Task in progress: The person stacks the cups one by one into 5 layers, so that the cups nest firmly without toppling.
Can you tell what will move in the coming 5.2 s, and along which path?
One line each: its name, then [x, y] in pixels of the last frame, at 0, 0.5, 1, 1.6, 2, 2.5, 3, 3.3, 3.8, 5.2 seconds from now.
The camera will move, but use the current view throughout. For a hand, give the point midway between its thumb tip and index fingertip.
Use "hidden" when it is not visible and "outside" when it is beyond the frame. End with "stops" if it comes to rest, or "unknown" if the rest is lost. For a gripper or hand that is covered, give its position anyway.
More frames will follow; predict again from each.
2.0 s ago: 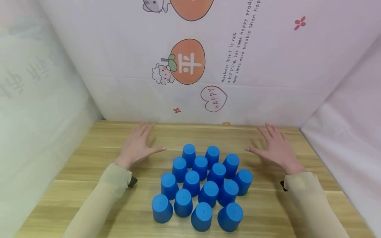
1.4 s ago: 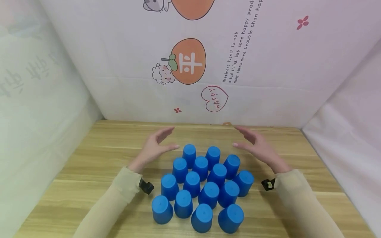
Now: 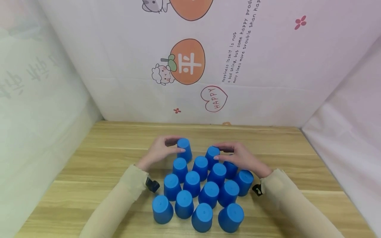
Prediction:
blue plastic cup: [185, 150] [164, 138] [159, 134] stops
blue plastic cup: [213, 157] [212, 157] [213, 157] [212, 155] [212, 132] [189, 118] [178, 133] [175, 134] stops
left hand: [188, 143] [167, 132] [161, 128] [161, 128] [161, 128] [161, 128] [162, 128] [161, 128] [160, 128] [185, 161]
right hand: [218, 152] [218, 152] [218, 152] [219, 149] [220, 128] [196, 113] [182, 127] [178, 128] [175, 127] [228, 140]

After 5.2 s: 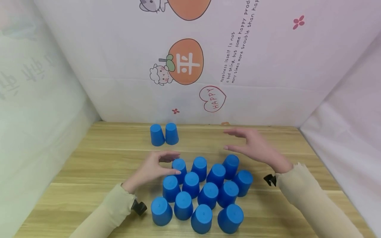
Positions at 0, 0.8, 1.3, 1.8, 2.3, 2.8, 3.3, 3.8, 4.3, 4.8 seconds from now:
blue plastic cup: [179, 171] [180, 169] [184, 145] [190, 120] [187, 132] stops
left hand: [184, 162] [185, 162] [188, 139] [191, 113] [192, 124] [191, 127] [191, 123] [182, 137] [174, 164] [175, 177]
right hand: [227, 140] [233, 160] stops

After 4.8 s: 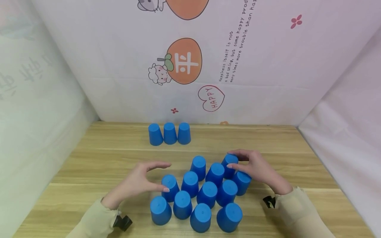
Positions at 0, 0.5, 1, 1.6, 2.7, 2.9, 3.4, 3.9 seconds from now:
blue plastic cup: [230, 165] [230, 165] [230, 166] [228, 163] [205, 134] [201, 134] stops
right hand: [232, 159] [232, 159] [232, 159] [231, 157] [208, 127] [204, 127] [201, 127] [202, 122]

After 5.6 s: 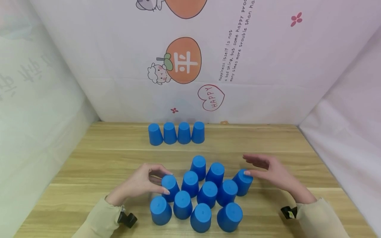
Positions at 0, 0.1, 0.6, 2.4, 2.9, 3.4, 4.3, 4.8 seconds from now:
blue plastic cup: [242, 182] [242, 182] [242, 182] [243, 167] [236, 156] [225, 146] [214, 134] [213, 132]
right hand: [249, 163] [251, 167] [249, 178] [247, 167] [240, 157] [229, 146] [217, 135] [215, 133]

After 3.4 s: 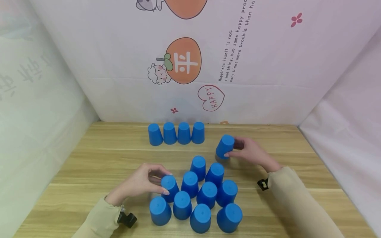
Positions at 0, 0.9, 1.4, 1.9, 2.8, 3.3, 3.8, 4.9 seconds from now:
blue plastic cup: [225, 147] [214, 134] stops
blue plastic cup: hidden [170, 188] [170, 188] [170, 188] [169, 188] [170, 188] [170, 188] [163, 143]
right hand: [229, 147] [217, 135] [215, 133] [218, 136] [223, 161] [218, 168] stops

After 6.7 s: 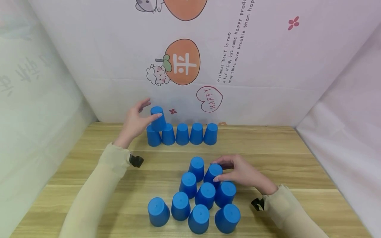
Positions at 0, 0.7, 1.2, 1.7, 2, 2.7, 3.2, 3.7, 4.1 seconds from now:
blue plastic cup: [213, 175] [213, 175] [213, 175] [213, 175] [213, 175] [216, 165] [220, 122] [208, 116] [207, 117]
left hand: [159, 106] [179, 142] [189, 171] [192, 178] stops
right hand: [217, 172] [216, 171] [216, 171] [216, 171] [216, 171] [220, 158] [224, 116] [210, 108] [209, 110]

